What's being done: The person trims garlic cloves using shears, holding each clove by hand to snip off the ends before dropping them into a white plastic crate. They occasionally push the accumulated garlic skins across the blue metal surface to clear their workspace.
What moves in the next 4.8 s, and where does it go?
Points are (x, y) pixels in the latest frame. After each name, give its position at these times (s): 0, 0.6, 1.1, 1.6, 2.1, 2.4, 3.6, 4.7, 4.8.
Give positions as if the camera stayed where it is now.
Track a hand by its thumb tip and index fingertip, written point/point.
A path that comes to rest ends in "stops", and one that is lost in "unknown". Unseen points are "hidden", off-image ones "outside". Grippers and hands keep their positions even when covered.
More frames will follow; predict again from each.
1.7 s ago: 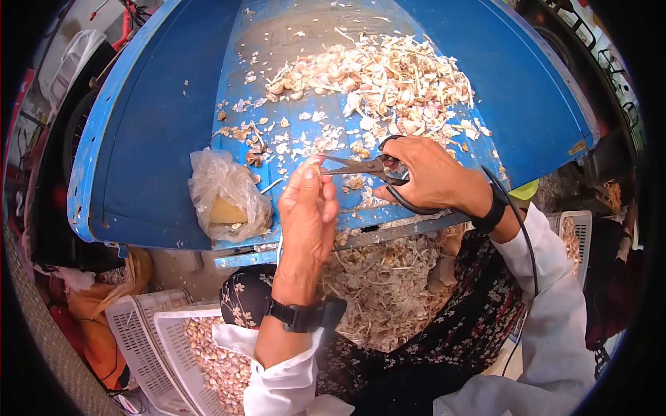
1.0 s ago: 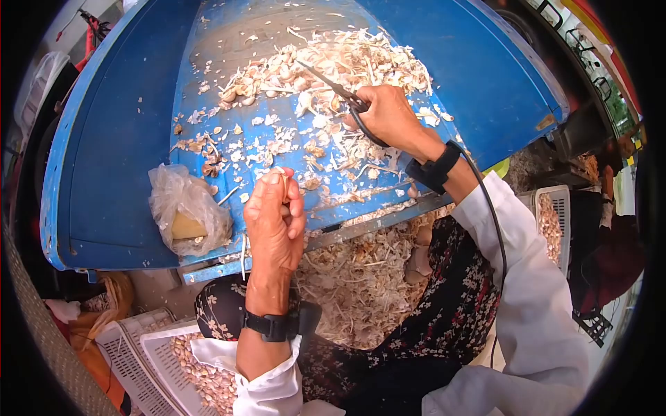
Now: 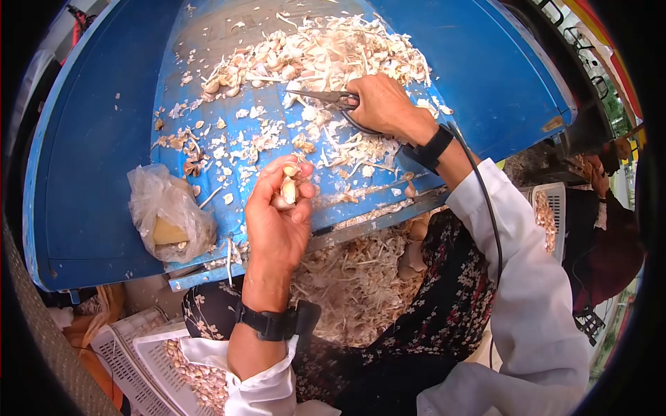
black metal shears: (338, 99) (317, 132) (392, 76) (303, 187) (622, 124) (580, 136) (364, 124) (343, 124) (320, 147)
handful of garlic cloves: (289, 188) (300, 178) (300, 200) (319, 209) (306, 208) (303, 210) (328, 193) (333, 185) (332, 200)
single garlic clove: hidden hidden hidden hidden (558, 94) (560, 127) hidden hidden hidden
left hand: (272, 164)/(290, 157) (289, 162)/(302, 160) (270, 165)/(310, 159) (307, 177)/(326, 175) (290, 164)/(303, 176) (291, 173)/(300, 164) (316, 154)/(331, 157) (325, 161)/(335, 162) (325, 165)/(334, 164)
right hand: (357, 104)/(363, 100) (312, 162)/(322, 145) (376, 112)/(390, 106) (336, 197)/(336, 174) (572, 109)/(577, 95) (574, 131)/(576, 130) (365, 167)/(373, 155) (346, 162)/(348, 145) (339, 167)/(337, 152)

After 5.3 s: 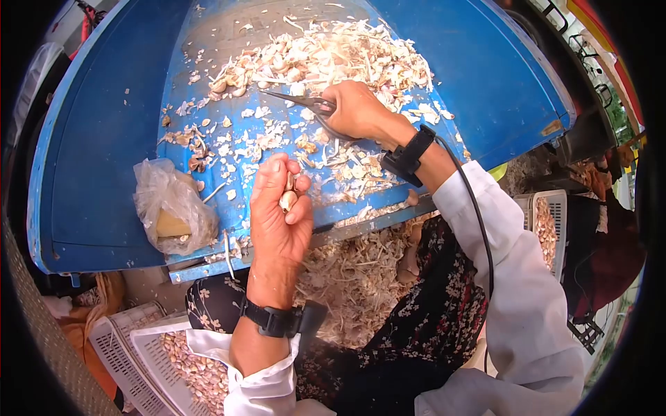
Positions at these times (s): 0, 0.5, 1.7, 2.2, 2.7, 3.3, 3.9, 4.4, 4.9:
black metal shears: (312, 103) (308, 133) (325, 83) (367, 73) (337, 102) (311, 146) (334, 91) (371, 63) (328, 109)
handful of garlic cloves: (288, 196) (298, 188) (298, 192) (291, 200) (297, 192) (280, 183) (297, 189) (280, 177) (300, 182)
left hand: (269, 161)/(282, 161) (289, 160)/(292, 148) (280, 154)/(304, 158) (281, 165)/(295, 165) (277, 154)/(295, 165) (288, 160)/(294, 157) (298, 158)/(302, 148) (254, 159)/(273, 152) (315, 157)/(314, 153)
right hand: (330, 118)/(334, 113) (311, 170)/(321, 146) (312, 116)/(320, 106) (364, 93)/(382, 88) (363, 106)/(362, 101) (312, 161)/(320, 148) (334, 118)/(342, 107) (365, 83)/(382, 81) (325, 151)/(334, 134)

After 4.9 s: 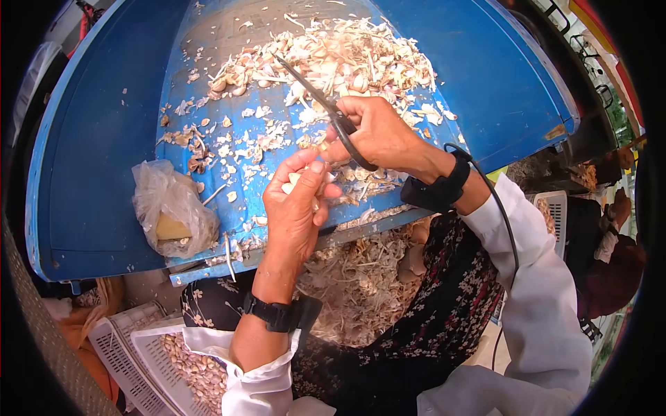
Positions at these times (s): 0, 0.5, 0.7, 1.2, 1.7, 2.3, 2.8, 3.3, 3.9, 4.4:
black metal shears: (331, 110) (320, 129) (338, 132) (365, 163) (326, 168) (326, 207) (375, 203) (362, 226) (417, 119) (337, 70)
handful of garlic cloves: (302, 185) (296, 178) (284, 178) (297, 181) (279, 236) hidden hidden hidden hidden hidden
left hand: (317, 160)/(316, 156) (308, 164)/(310, 151) (296, 162)/(296, 152) (319, 170)/(315, 157) (308, 227)/(308, 199) (191, 399)/(200, 383) (216, 375)/(199, 375) (247, 408)/(241, 407) (201, 360)/(182, 348) (225, 241)/(210, 193)
right hand: (328, 153)/(337, 135) (314, 157)/(330, 154) (348, 168)/(365, 140) (360, 187)/(390, 174) (289, 221)/(318, 197) (306, 255)/(340, 233) (345, 238)/(375, 229) (346, 257)/(369, 247) (398, 160)/(412, 153) (355, 78)/(357, 76)

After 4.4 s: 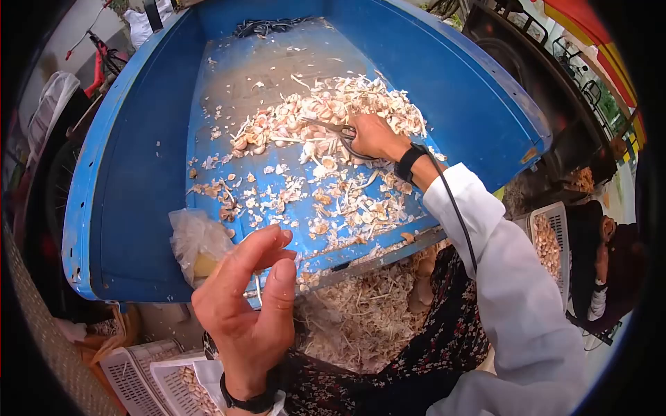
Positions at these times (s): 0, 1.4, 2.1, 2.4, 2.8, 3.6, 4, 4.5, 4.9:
black metal shears: (341, 130) (359, 206) (354, 213) (356, 170) (341, 196) (364, 140) (468, 106) (533, 282) (509, 311)
handful of garlic cloves: hidden (292, 216) (290, 214) (302, 213) (319, 224) (316, 236) hidden hidden hidden
left hand: (285, 259)/(272, 231) (302, 215)/(290, 201) (298, 216)/(287, 199) (311, 215)/(303, 198) (314, 220)/(322, 213) (306, 209)/(314, 206) (329, 200)/(334, 202) (382, 187)/(367, 184) (372, 194)/(357, 194)
right hand: (356, 136)/(357, 134) (363, 234)/(387, 203) (352, 235)/(380, 215) (350, 198)/(366, 217) (336, 226)/(340, 209) (368, 154)/(373, 151) (443, 149)/(439, 140) (521, 287)/(524, 289) (502, 310)/(504, 314)

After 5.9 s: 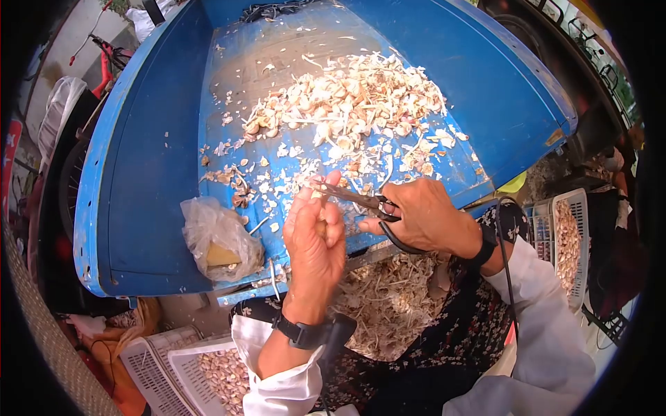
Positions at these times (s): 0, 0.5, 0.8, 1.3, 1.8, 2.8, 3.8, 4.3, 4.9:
black metal shears: (369, 202) (364, 114) (351, 107) (321, 169) (339, 165) (350, 113) (313, 142) (330, 178) (327, 146)
handful of garlic cloves: (319, 203) (310, 213) (298, 205) (287, 209) (327, 190) (300, 201) (282, 180) (265, 186) (301, 196)
left hand: (314, 193)/(318, 177) (298, 191)/(299, 181) (265, 185)/(287, 190) (262, 179)/(277, 176) (318, 181)/(328, 179) (280, 178)/(294, 175) (275, 177)/(274, 163) (256, 188)/(255, 168) (284, 182)/(290, 170)
right hand: (366, 228)/(397, 209) (369, 140)/(368, 135) (349, 129)/(354, 127) (338, 172)/(339, 171) (340, 190)/(344, 177) (356, 132)/(363, 124) (314, 177)/(339, 149) (330, 200)/(360, 176) (313, 183)/(330, 171)

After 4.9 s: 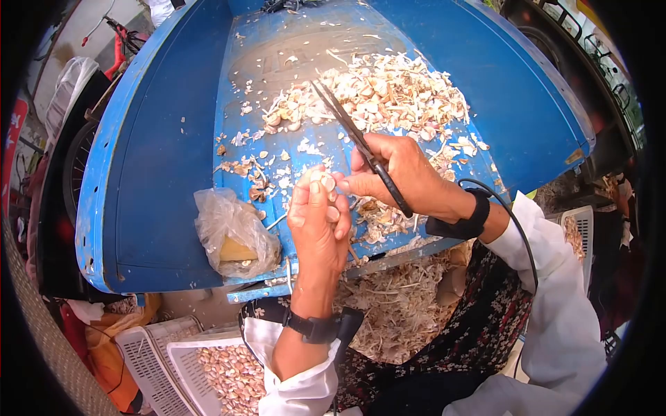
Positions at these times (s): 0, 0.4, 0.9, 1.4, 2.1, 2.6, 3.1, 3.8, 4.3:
black metal shears: (362, 146) (327, 185) (373, 196) (409, 148) (437, 106) (426, 119) (426, 139) (417, 181) (443, 113)
handful of garlic cloves: (329, 196) (344, 220) (360, 220) (354, 218) (345, 214) (375, 208) (373, 205) (373, 209) (380, 208)
left hand: (313, 180)/(319, 168) (330, 190)/(343, 186) (339, 185)/(356, 189) (336, 172)/(356, 192) (335, 177)/(348, 178) (370, 178)/(377, 166) (359, 179)/(372, 176) (376, 183)/(377, 177) (371, 177)/(379, 179)
right hand: (344, 183)/(362, 172) (342, 193)/(352, 174) (369, 207)/(366, 193) (127, 194)/(120, 181) (427, 131)/(432, 124) (420, 149)/(416, 136) (421, 166)/(427, 155) (410, 199)/(437, 184) (446, 125)/(453, 121)

